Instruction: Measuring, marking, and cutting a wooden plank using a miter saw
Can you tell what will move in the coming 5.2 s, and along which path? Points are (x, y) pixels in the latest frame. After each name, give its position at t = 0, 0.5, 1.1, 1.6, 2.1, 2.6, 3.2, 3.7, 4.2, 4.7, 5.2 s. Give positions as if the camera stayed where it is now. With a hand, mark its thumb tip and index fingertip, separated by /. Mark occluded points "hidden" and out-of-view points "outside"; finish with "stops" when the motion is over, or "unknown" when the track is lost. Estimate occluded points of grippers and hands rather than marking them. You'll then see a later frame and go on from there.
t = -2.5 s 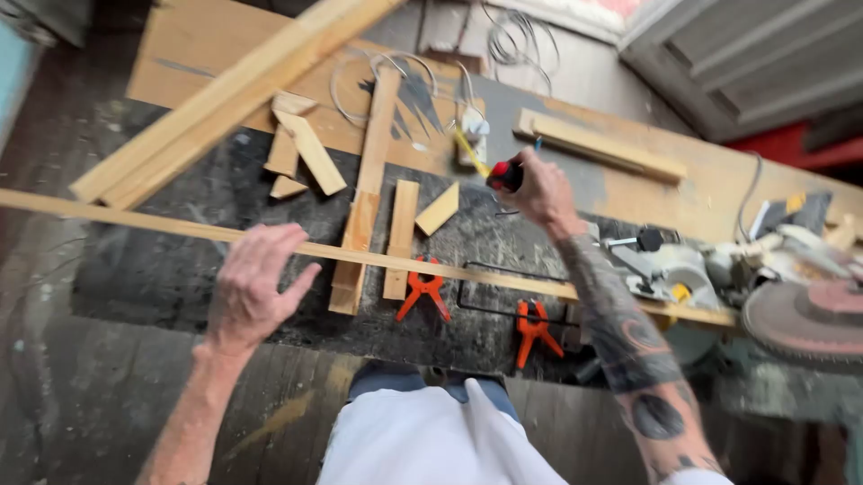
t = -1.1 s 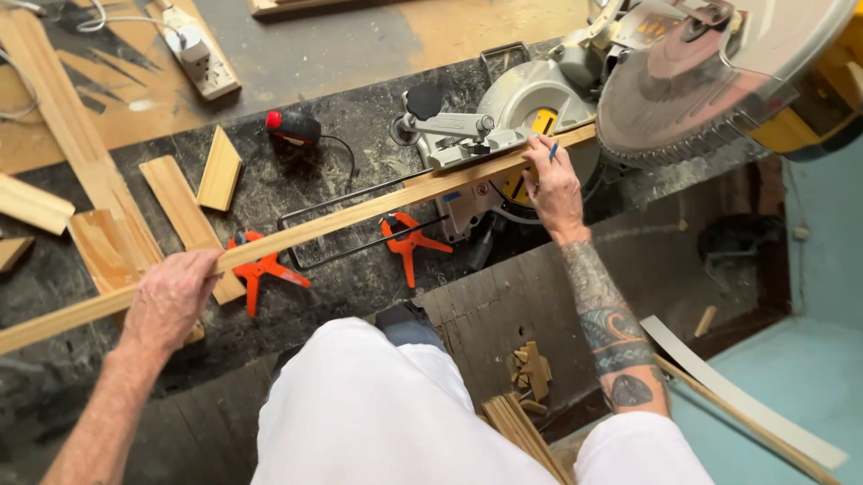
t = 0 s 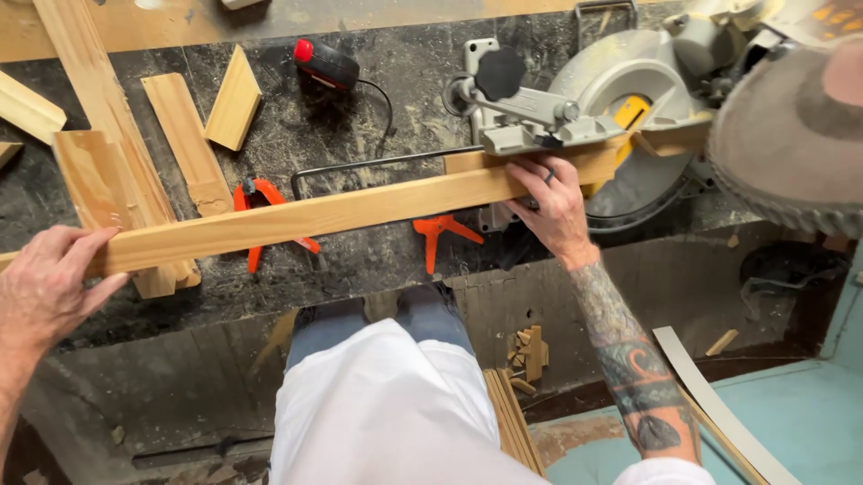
long wooden plank: (310, 218) (332, 208) (313, 204) (333, 193) (330, 197) (329, 200) (329, 198) (324, 200) (305, 208) (335, 197) (342, 186)
blue pencil: (550, 178) (560, 166) (519, 190) (493, 169) (492, 165) (493, 170) (493, 169) (494, 168) (501, 180) (499, 178) (502, 172)
short angled wood offcut: (233, 100) (233, 100) (233, 100) (233, 100) (233, 100) (233, 100) (233, 100) (233, 100) (233, 100) (261, 79) (432, 184)
left hand: (122, 271)/(110, 231) (301, 249)/(285, 198) (416, 202)/(411, 164) (415, 209)/(412, 168) (416, 212)/(413, 166) (414, 211)/(413, 165) (415, 211)/(413, 165) (417, 210)/(413, 165) (314, 97)/(293, 72) (269, 107)/(247, 63) (413, 210)/(434, 161)
right hand: (505, 192)/(513, 165) (505, 195)/(517, 162) (495, 189)/(473, 180) (477, 166)/(474, 160) (470, 159)/(472, 158) (469, 166)/(474, 166) (468, 163)/(473, 166) (469, 165)/(475, 166) (475, 179)/(479, 179) (483, 179)/(480, 179) (478, 172)/(479, 171)

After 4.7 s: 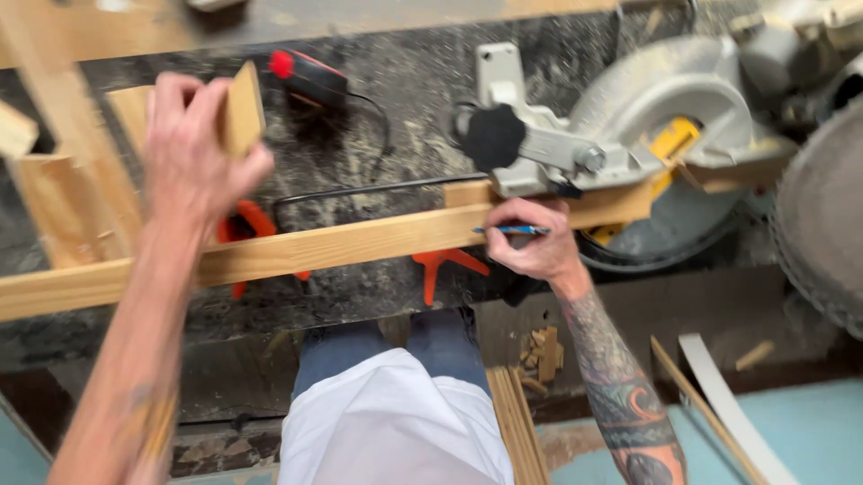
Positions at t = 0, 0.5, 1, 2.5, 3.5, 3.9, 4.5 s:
blue pencil: (512, 230) (516, 226) (518, 227) (480, 251) stops
short angled wood offcut: (241, 112) (434, 231) (420, 233) stops
left hand: (253, 142)/(226, 93) (413, 257)/(437, 207) (410, 252)/(434, 206) (407, 253)/(437, 203) (411, 250)/(442, 204) (416, 250)/(443, 205) (418, 248)/(443, 204)
right hand: (493, 229)/(490, 230) (487, 224)/(489, 224) (493, 222)/(495, 224) (471, 223)/(479, 235) stops

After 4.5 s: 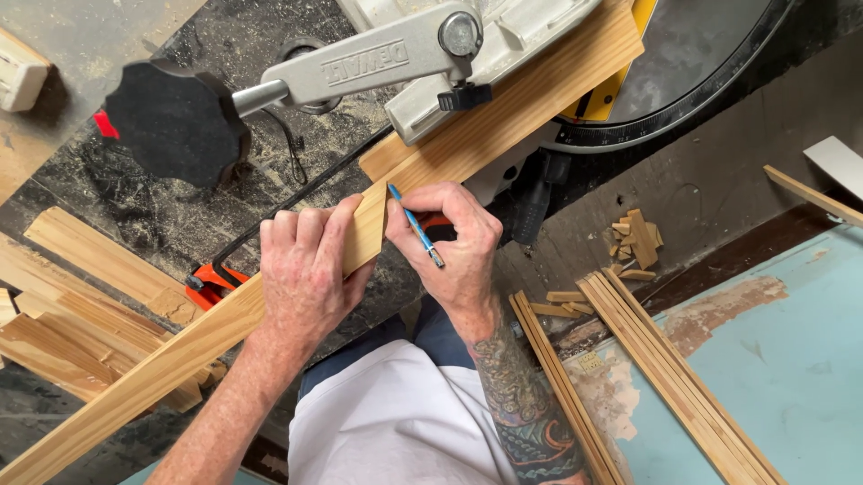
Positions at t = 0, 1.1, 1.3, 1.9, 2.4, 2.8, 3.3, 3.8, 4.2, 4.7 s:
long wooden plank: (249, 307) (249, 306) (250, 307) (249, 306) (251, 304) (250, 305) (208, 336) (195, 352) (187, 363) (182, 368)
blue pencil: (415, 225) (418, 230) (417, 225) (426, 288) (416, 226) (426, 304) (444, 284) (317, 255) (315, 231) (325, 230)
short angled wood offcut: (365, 228) (368, 226) (368, 225) (366, 222) (369, 221) (368, 222) (342, 237) (225, 226) (215, 198) (177, 201)
left hand: (368, 247)/(356, 193) (371, 251)/(356, 195) (372, 252)/(356, 195) (369, 249)/(355, 193) (369, 252)/(355, 193) (369, 250)/(355, 194) (347, 272)/(315, 214) (224, 261)/(179, 219) (215, 237)/(179, 205) (169, 387)/(86, 341)
right hand: (389, 201)/(404, 210) (389, 206)/(406, 213) (391, 199)/(404, 208) (394, 266)/(407, 274) (388, 207)/(400, 209) (395, 288)/(407, 287) (417, 268)/(420, 264) (332, 285)/(310, 277) (328, 257)/(304, 247) (339, 251)/(314, 245)

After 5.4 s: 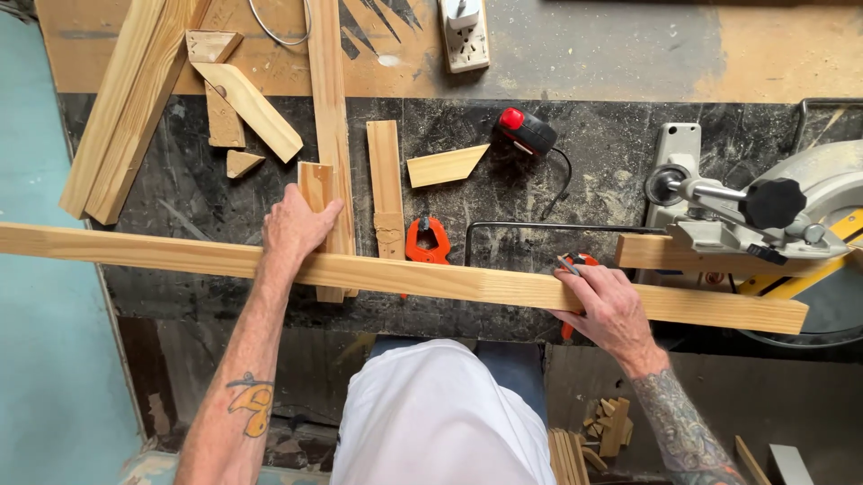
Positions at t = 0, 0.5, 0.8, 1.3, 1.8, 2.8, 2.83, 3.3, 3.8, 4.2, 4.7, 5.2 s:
long wooden plank: (398, 276) (406, 279) (404, 280) (407, 281) (405, 281) (430, 279) (417, 276) (430, 275) (500, 280) (578, 266) (589, 260) (598, 255)
blue pencil: (570, 267) (569, 271) (567, 271) (565, 270) (565, 270) (570, 247) (566, 242) (498, 179) (510, 156) stops
left hand: (342, 205)/(307, 205) (332, 211)/(301, 206) (342, 225)/(300, 209) (344, 217)/(301, 209) (340, 202)/(311, 200) (268, 285)/(275, 250) (268, 286)/(277, 250) (259, 285)/(273, 249) (260, 275)/(277, 236) (379, 265)/(394, 226) (419, 276)/(427, 230) (425, 272)/(441, 234)
right hand: (553, 302)/(559, 272) (553, 304)/(558, 275) (551, 304)/(555, 275) (553, 305)/(557, 277) (552, 304)/(555, 277) (580, 286)/(566, 264) (574, 278)/(559, 259) (526, 222)/(511, 210) (700, 331)/(729, 300) (826, 318)/outside (846, 301)/outside (851, 295)/outside

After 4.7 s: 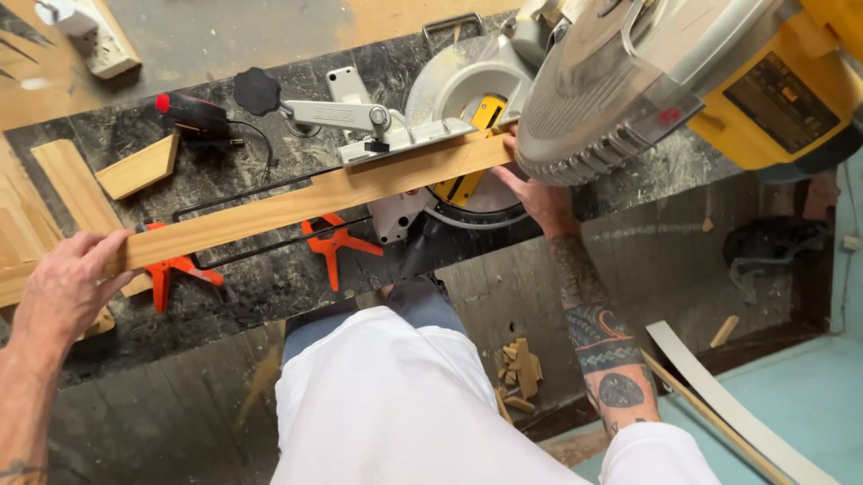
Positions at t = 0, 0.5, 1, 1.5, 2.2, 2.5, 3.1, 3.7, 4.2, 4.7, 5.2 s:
long wooden plank: (290, 209) (296, 202) (319, 194) (315, 193) (311, 190) (288, 194) (274, 200) (283, 192) (282, 194) (283, 205) (272, 212)
DeWalt miter saw head: (667, 84) (667, 84) (667, 84) (667, 84) (667, 84) (667, 84) (667, 84) (667, 84) (667, 84) (667, 84) (590, 138)
left hand: (133, 280)/(123, 232) (139, 274)/(136, 232) (146, 269)/(140, 222) (151, 266)/(145, 219) (280, 235)/(275, 187) (399, 184)/(420, 156) (441, 173)/(448, 158) (433, 158)/(447, 139) (434, 148)/(454, 134) (430, 167)/(450, 139) (431, 167)/(440, 140)
right hand: (493, 170)/(504, 137) (496, 164)/(518, 136) (510, 159)/(536, 129) (511, 162)/(536, 125) (515, 159)/(519, 138) (499, 152)/(511, 125) (490, 168)/(522, 133) (484, 149)/(539, 105) (494, 198)/(494, 170) (780, 163)/(786, 129) (659, 263)/(680, 210)

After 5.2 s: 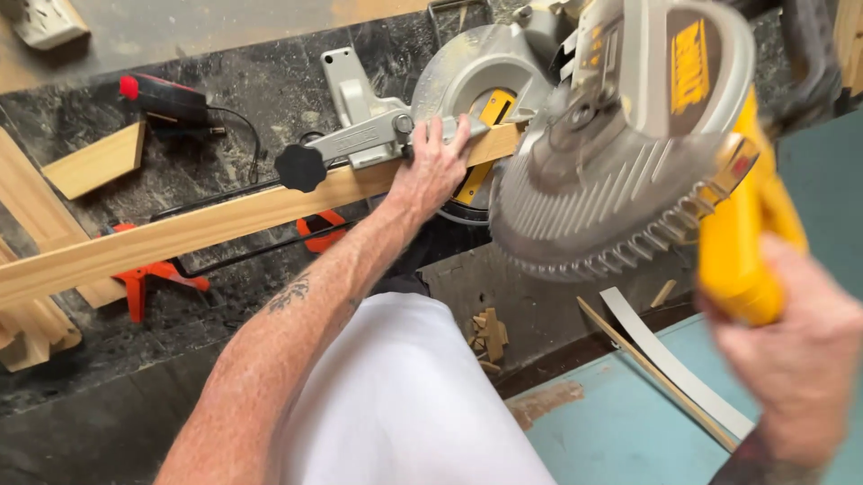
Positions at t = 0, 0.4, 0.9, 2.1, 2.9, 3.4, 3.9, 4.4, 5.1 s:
long wooden plank: (276, 206) (253, 210) stops
DeWalt miter saw head: (647, 155) (593, 162) (597, 159) (600, 157) (601, 156) (597, 157) (595, 159) (599, 161) (590, 157)
left hand: (448, 157)/(460, 130) (434, 149)/(436, 139) (428, 150)/(444, 134) (452, 149)/(457, 132) (446, 145)/(453, 131) (449, 144)/(451, 127) (443, 145)/(447, 128) (443, 146)/(448, 128) (451, 151)/(452, 122)
right hand: (709, 283)/(738, 236) (619, 307)/(640, 282) (628, 299)/(645, 287) (632, 304)/(652, 291) (632, 310)/(653, 284) (626, 308)/(642, 287) (627, 307)/(641, 290) (633, 309)/(644, 291) (629, 305)/(634, 294)

